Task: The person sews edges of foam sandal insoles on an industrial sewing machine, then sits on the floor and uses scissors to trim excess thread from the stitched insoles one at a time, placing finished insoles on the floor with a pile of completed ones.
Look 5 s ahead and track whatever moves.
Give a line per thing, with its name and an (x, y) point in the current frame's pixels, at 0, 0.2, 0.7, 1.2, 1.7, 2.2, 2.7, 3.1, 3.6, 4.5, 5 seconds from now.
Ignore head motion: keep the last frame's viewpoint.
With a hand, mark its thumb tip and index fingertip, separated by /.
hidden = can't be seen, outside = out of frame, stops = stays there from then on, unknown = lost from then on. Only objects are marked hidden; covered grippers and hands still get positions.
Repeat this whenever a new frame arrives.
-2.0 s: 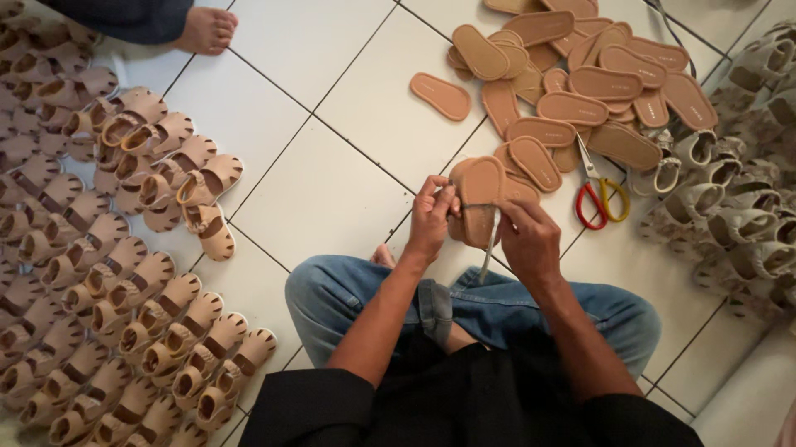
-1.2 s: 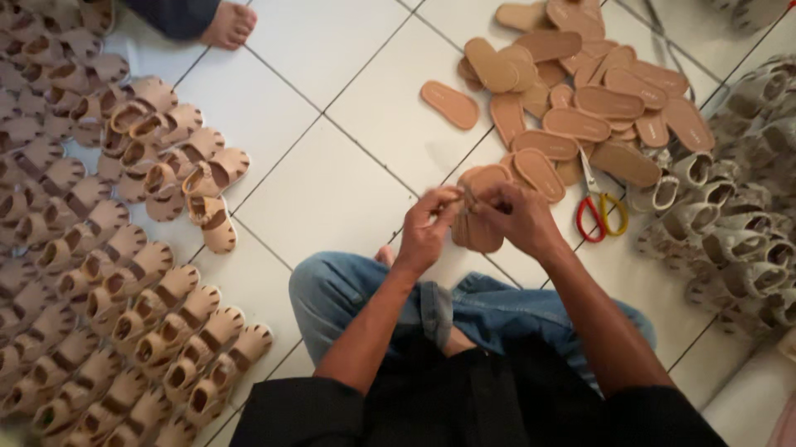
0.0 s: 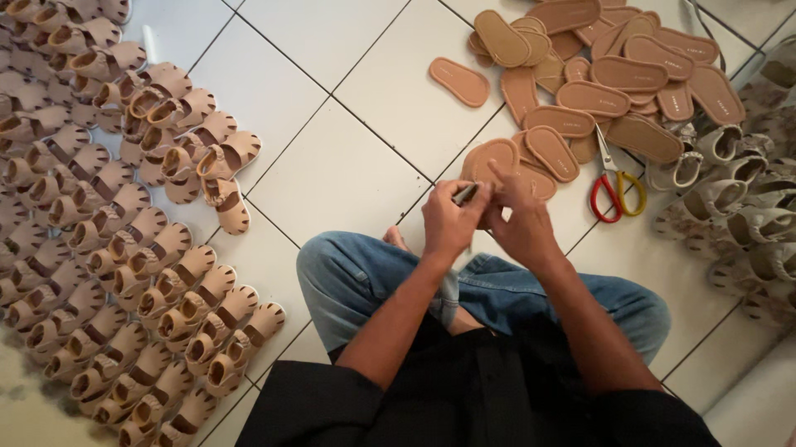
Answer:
tied stack of tan insoles: (489, 176) (486, 181) (483, 181) (480, 178) (482, 170) (456, 162) (480, 176) (464, 178) (479, 189) (466, 203) (401, 121)
left hand: (479, 187)/(473, 189) (473, 179)/(477, 183) (467, 183)/(463, 187) (460, 183)/(462, 191) (464, 162)/(462, 183) (454, 184)/(419, 146) (441, 208)/(439, 164) (441, 203)/(438, 164) (441, 207)/(458, 150) (448, 204)/(459, 169) (395, 157)/(378, 133)
right hand: (488, 202)/(494, 162) (491, 189)/(489, 174) (505, 188)/(512, 182) (496, 192)/(494, 197) (500, 201)/(509, 200) (494, 184)/(502, 170) (509, 186)/(543, 141) (453, 178)/(471, 148) (463, 166)/(484, 127) (463, 184)/(478, 160) (586, 180)/(603, 170)

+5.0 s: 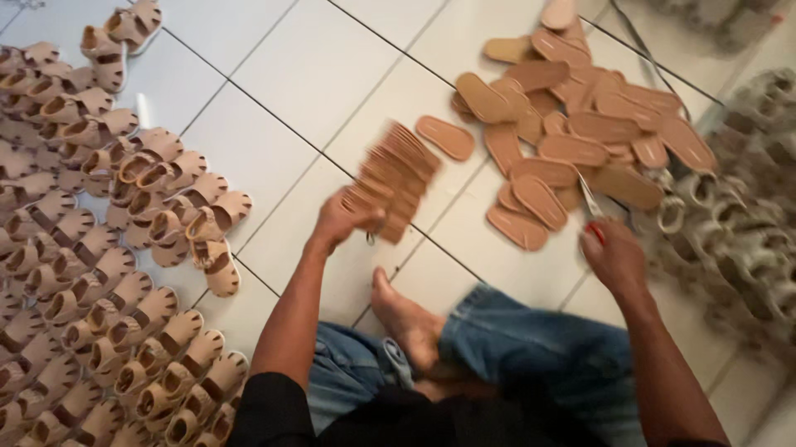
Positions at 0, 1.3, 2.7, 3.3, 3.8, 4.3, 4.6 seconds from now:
tied stack of tan insoles: (392, 181) (345, 94) (345, 94) hidden hidden hidden hidden
red and yellow scissors: (595, 214) (530, 245) (593, 237) (509, 329) stops
tan foam insole: hidden (459, 253) (511, 222) (459, 244) (465, 250) stops
left hand: (386, 211)/(369, 188) (443, 240)/(444, 233) (450, 228)/(477, 231) (412, 230)/(433, 241) stops
right hand: (575, 226)/(590, 216) (515, 257)/(519, 255) (547, 251)/(541, 237) (551, 315)/(491, 373) (551, 314)/(496, 370) (544, 317)/(495, 366) (540, 318)/(492, 365)

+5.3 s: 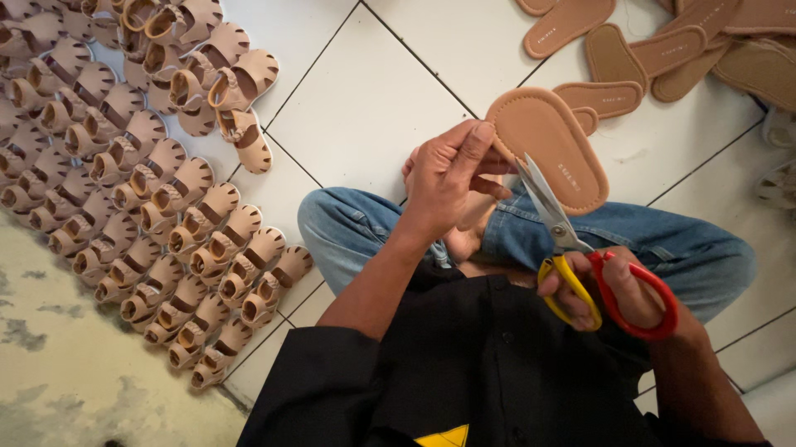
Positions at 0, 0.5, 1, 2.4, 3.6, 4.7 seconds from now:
red and yellow scissors: (573, 250) (575, 248) (573, 245) (649, 173) (629, 251) (500, 102)
tan foam insole: (547, 149) (553, 166) (556, 165) (562, 178) (547, 158) (444, 92)
left hand: (483, 128)/(508, 143) (494, 143)/(514, 164) (493, 143)/(518, 157) (516, 185)/(521, 183) (512, 143)/(510, 150) (436, 155)/(443, 157)
right hand: (620, 258)/(546, 291) (627, 247)/(550, 295) (622, 239)/(549, 289) (611, 199)/(582, 198) (683, 267)/(590, 280) (475, 128)/(487, 138)

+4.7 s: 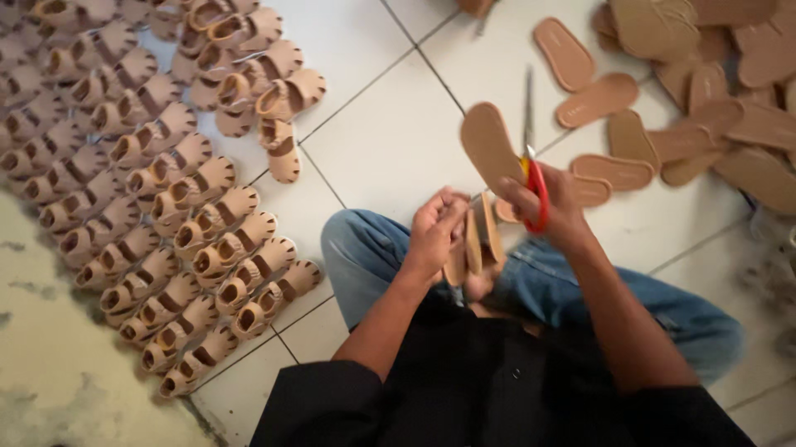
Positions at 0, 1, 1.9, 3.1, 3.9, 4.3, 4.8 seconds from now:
red and yellow scissors: (531, 164) (648, 220) (600, 311) (674, 276) (661, 319) (592, 311) (639, 324)
tan foam insole: (494, 149) (419, 133) stops
tan foam insole: hidden (595, 248) (592, 215) (597, 246) (590, 219) (613, 232) (606, 230)
left hand: (464, 200)/(470, 203) (560, 211)/(574, 225) (536, 188)/(562, 196) (509, 185)/(553, 185) (543, 186)/(544, 213) (547, 200)/(561, 214) (539, 202)/(558, 210)
right hand: (506, 182)/(512, 193) (615, 231)/(620, 215) (654, 320)/(567, 348) (630, 285)/(626, 294) (674, 338)/(607, 326) (649, 321)/(561, 349) (627, 324)/(598, 324)

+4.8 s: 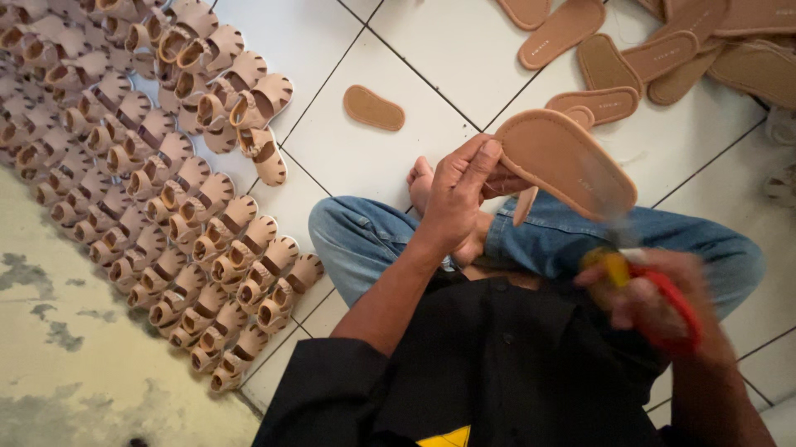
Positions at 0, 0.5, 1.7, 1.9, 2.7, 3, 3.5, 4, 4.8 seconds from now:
red and yellow scissors: (624, 257) (668, 173) (589, 266) (586, 265) (611, 252) (627, 184) (636, 194) (619, 189) (582, 193)
tan foam insole: (566, 164) (576, 171) (554, 165) (552, 168) (544, 165) (542, 175) (545, 189) (542, 197) (543, 195)
left hand: (490, 150)/(515, 154) (509, 171)/(524, 133) (497, 151)/(517, 174) (497, 152)/(516, 177) (486, 148)/(508, 173) (508, 186)/(510, 183) (495, 189)/(502, 188) (469, 192)/(499, 175) (518, 180)/(527, 183)
right hand: (608, 259)/(586, 265) (625, 195)/(615, 200) (649, 265)/(567, 309) (646, 266)/(561, 308) (623, 262)/(575, 273) (590, 204)/(579, 211) (599, 216)/(586, 231) (593, 218)/(567, 232) (578, 215)/(550, 235)

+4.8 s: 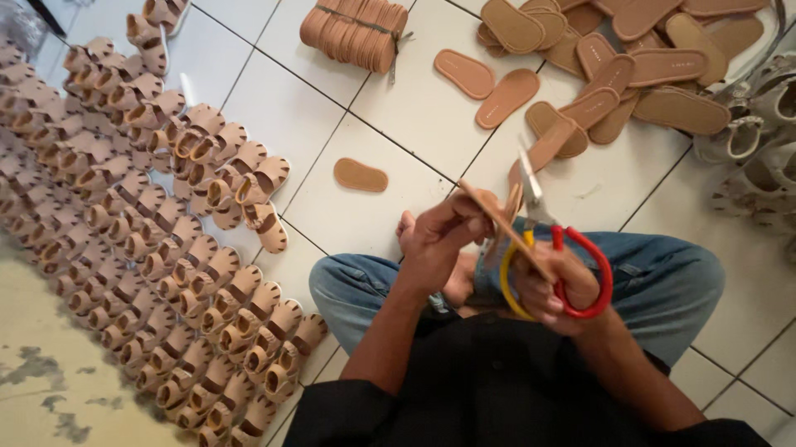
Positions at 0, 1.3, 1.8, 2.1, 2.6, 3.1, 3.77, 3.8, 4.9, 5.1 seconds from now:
red and yellow scissors: (542, 226) (570, 239) (578, 228) (543, 206) (625, 192) (513, 202) (624, 208) (618, 219) (587, 191) (604, 205)
tan foam insole: (507, 231) (501, 233) (509, 229) (516, 236) (496, 223) (503, 248) (479, 214) (477, 213) (406, 186) (372, 174)
left hand: (481, 220)/(489, 221) (474, 231)/(475, 228) (486, 227)/(488, 211) (510, 236)/(506, 216) (482, 217)/(477, 204) (499, 225)/(495, 218) (459, 203)/(460, 198) (456, 201)/(457, 197) (387, 187)/(386, 187) (379, 182)/(350, 173)
right hand: (544, 245)/(523, 266) (542, 268)/(539, 258) (549, 253)/(554, 237) (547, 219)/(562, 213) (573, 203)/(573, 216) (519, 203)/(542, 207) (563, 232)/(571, 238) (567, 234)/(573, 237) (570, 212)/(616, 213) (589, 226)/(632, 227)

